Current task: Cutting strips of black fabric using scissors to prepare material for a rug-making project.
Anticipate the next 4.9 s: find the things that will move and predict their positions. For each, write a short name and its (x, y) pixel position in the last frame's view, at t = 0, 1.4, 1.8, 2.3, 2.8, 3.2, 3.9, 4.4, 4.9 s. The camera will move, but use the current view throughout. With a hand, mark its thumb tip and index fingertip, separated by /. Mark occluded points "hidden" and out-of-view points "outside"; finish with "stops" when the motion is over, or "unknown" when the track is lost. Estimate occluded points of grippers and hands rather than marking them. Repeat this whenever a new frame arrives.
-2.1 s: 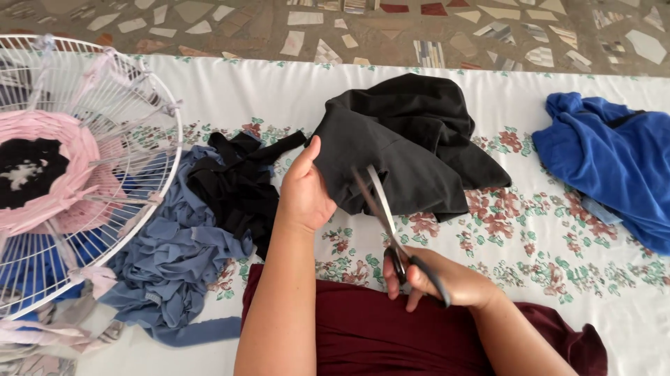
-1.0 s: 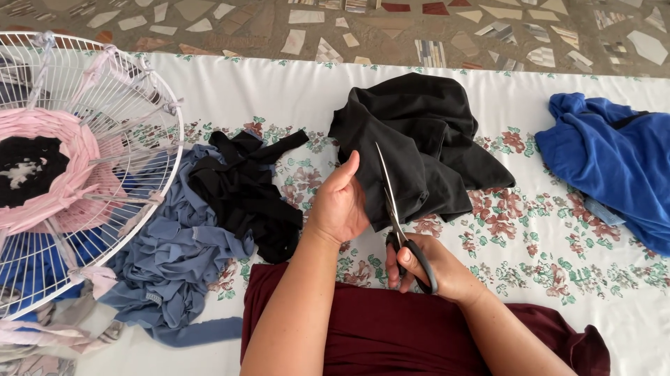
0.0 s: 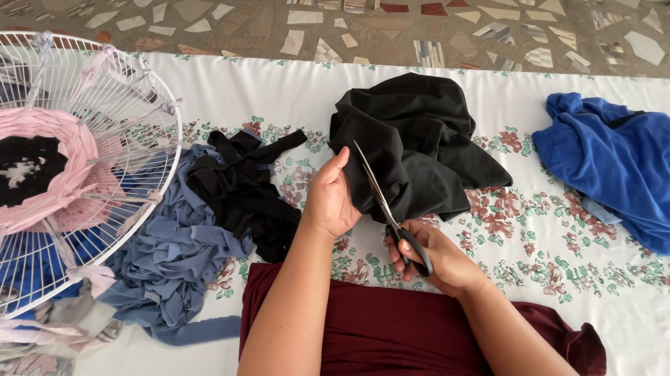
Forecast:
left hand: (347, 152)/(372, 141) (326, 125)/(351, 120) (340, 137)/(356, 128) (347, 139)/(365, 128) (371, 156)/(367, 136) (386, 180)/(378, 157) (389, 195)/(379, 168) (374, 169)/(367, 146) (376, 178)/(365, 135)

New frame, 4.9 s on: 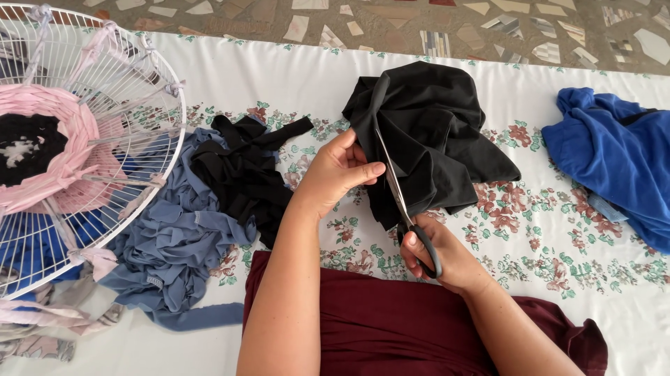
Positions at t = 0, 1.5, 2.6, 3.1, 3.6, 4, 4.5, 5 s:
black fabric garment: (423, 138) (404, 144) (414, 149) (422, 150) (423, 149) (417, 148) (422, 147) (424, 150)
black-handled scissors: (404, 215) (395, 231) (396, 226) (403, 214) (404, 213) (396, 220) (403, 216) (407, 208)
left hand: (381, 173)/(371, 129) (312, 111)/(320, 112) (334, 119)/(376, 117) (386, 183)/(399, 148) (376, 196)/(388, 158) (360, 142)/(357, 120) (373, 182)/(366, 116) (385, 201)/(384, 128)
right hand: (406, 232)/(404, 242) (397, 255)/(402, 255) (396, 249)/(397, 252) (413, 238)/(402, 243) (409, 236)/(405, 242) (397, 243)/(399, 247) (401, 241)/(397, 248) (414, 229)/(402, 236)

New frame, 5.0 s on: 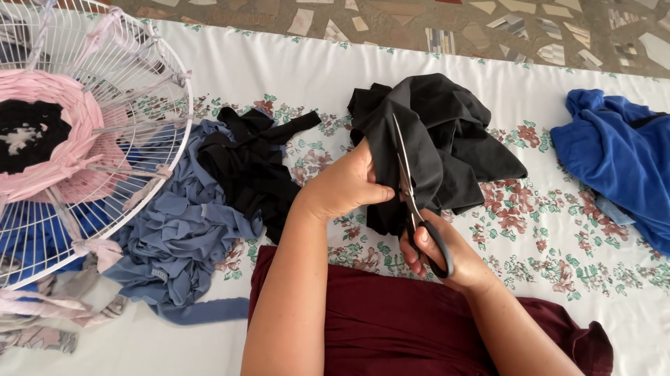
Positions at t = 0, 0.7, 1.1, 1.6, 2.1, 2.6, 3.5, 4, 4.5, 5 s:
black fabric garment: (431, 148) (428, 145) (429, 146) (432, 148) (429, 147) (402, 147) (410, 149) (411, 153) (420, 153) (423, 153)
black-handled scissors: (412, 206) (410, 208) (409, 206) (415, 203) (413, 210) (400, 230) (398, 222) (399, 212) (403, 209) (409, 197)
left hand: (390, 199)/(391, 126) (388, 154)/(383, 122) (388, 161)/(387, 118) (397, 177)/(388, 108) (374, 140)/(387, 107) (294, 110)/(330, 86) (348, 123)/(372, 101) (358, 131)/(377, 108) (372, 136)/(390, 113) (387, 141)/(399, 115)
right hand: (420, 227)/(406, 235) (416, 230)/(407, 234) (414, 228)/(405, 232) (423, 227)/(411, 232) (413, 231)/(411, 237) (396, 253)/(403, 249) (400, 247)/(394, 243) (407, 238)/(397, 239) (406, 232)/(398, 238) (414, 220)/(405, 245)

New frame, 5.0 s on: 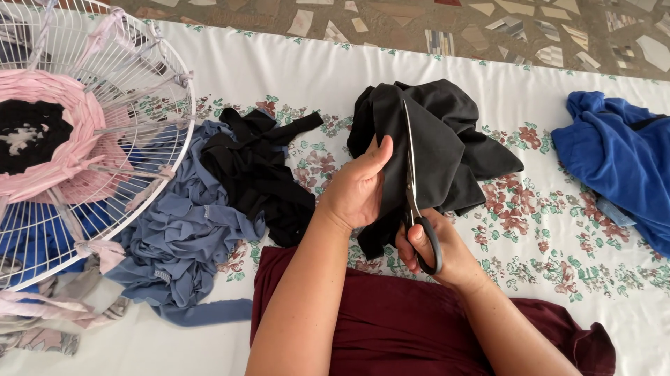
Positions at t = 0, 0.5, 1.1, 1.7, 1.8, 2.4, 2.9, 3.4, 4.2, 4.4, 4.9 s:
black fabric garment: (427, 155) (404, 145) (418, 155) (391, 160) (390, 162) (382, 155) (410, 154) (371, 156) (391, 155) (394, 158) (463, 184)
black-handled scissors: (412, 198) (398, 228) (420, 253) (408, 239) (409, 238) (401, 250) (484, 205) (393, 255) (454, 197) (450, 204) (413, 226)
left hand: (391, 142)/(403, 116) (295, 94)/(330, 60) (365, 148)/(374, 146) (340, 122)/(375, 115) (322, 118)/(364, 110) (293, 140)/(334, 126) (382, 145)/(394, 143) (296, 116)/(338, 100) (325, 107)/(340, 114) (325, 107)/(338, 121) (344, 118)/(382, 112)
right hand: (417, 222)/(407, 247) (395, 258)/(396, 249) (432, 297)/(421, 269) (408, 275)/(409, 257) (407, 274)/(408, 257) (398, 278)/(404, 265) (470, 237)/(454, 224) (391, 285)/(405, 273) (434, 221)/(437, 226) (429, 230)/(438, 229) (401, 247)/(420, 244)

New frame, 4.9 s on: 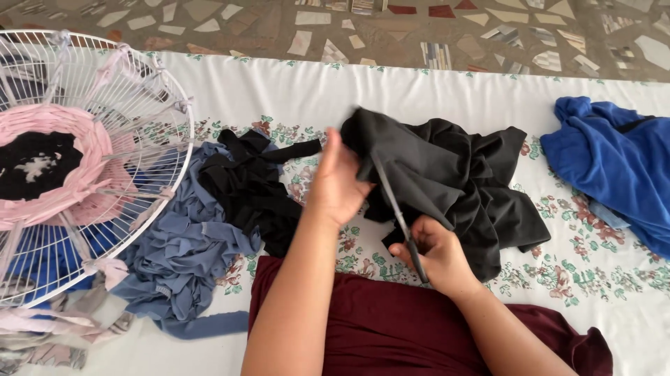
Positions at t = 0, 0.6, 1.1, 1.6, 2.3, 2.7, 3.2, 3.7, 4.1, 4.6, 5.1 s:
black fabric garment: (445, 186) (415, 175) (420, 180) (418, 176) (423, 187) (424, 187) (418, 182) (412, 177) (417, 178) stops
black-handled scissors: (403, 230) (394, 232) (391, 227) (377, 247) (377, 244) (380, 244) (380, 236) (378, 239) (383, 232) (383, 229) (380, 233)
left hand: (327, 130)/(365, 121) (286, 124)/(300, 119) (326, 149)/(321, 167) (283, 133)/(343, 120) (345, 170)/(338, 170) (334, 155)/(335, 153) (315, 124)/(341, 130) (302, 127)/(333, 124) (321, 131)/(355, 126) (324, 138)/(356, 127) (315, 136)/(348, 123)
right hand: (393, 250)/(411, 246) (390, 256)/(412, 251) (388, 251)/(413, 251) (380, 272)/(403, 263) (384, 272)/(406, 260) (387, 270)/(409, 259) (383, 262)/(409, 256) (385, 267)/(389, 268) (391, 259)/(385, 258) (387, 258)/(380, 254) (378, 256)/(382, 261)

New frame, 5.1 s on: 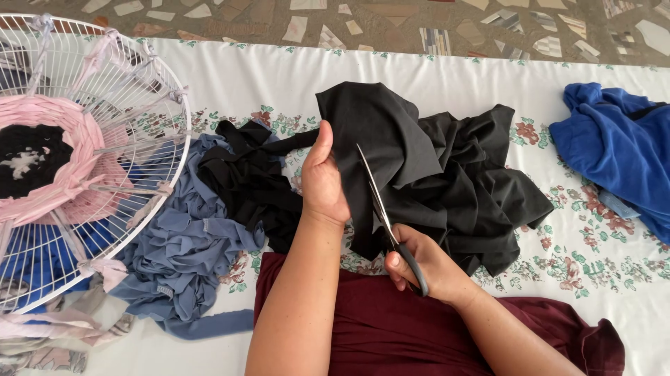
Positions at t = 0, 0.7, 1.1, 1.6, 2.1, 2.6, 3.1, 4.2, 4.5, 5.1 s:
black fabric garment: (429, 172) (434, 177) (435, 175) (440, 177) (443, 179) (441, 183) (426, 167) (400, 172) (375, 168) (409, 185)
black-handled scissors: (387, 229) (394, 219) (393, 217) (404, 204) (411, 198) (426, 219) (388, 242) (429, 204) (418, 241) (480, 183)
left hand: (320, 127)/(354, 114) (338, 129)/(372, 124) (342, 134)/(374, 123) (364, 138)/(394, 137) (376, 151)/(398, 136) (377, 160)/(392, 160) (363, 128)/(392, 133) (338, 128)/(348, 111) (337, 135)/(362, 118) (332, 127)/(403, 131)
right hand: (386, 253)/(389, 257) (401, 246)/(389, 251) (394, 236)/(390, 250) (411, 224)/(398, 239) (418, 218)/(404, 233) (418, 250)/(410, 237) (389, 268)/(414, 263) (419, 235)/(441, 232) (423, 267)/(442, 256) (423, 224)/(450, 198)

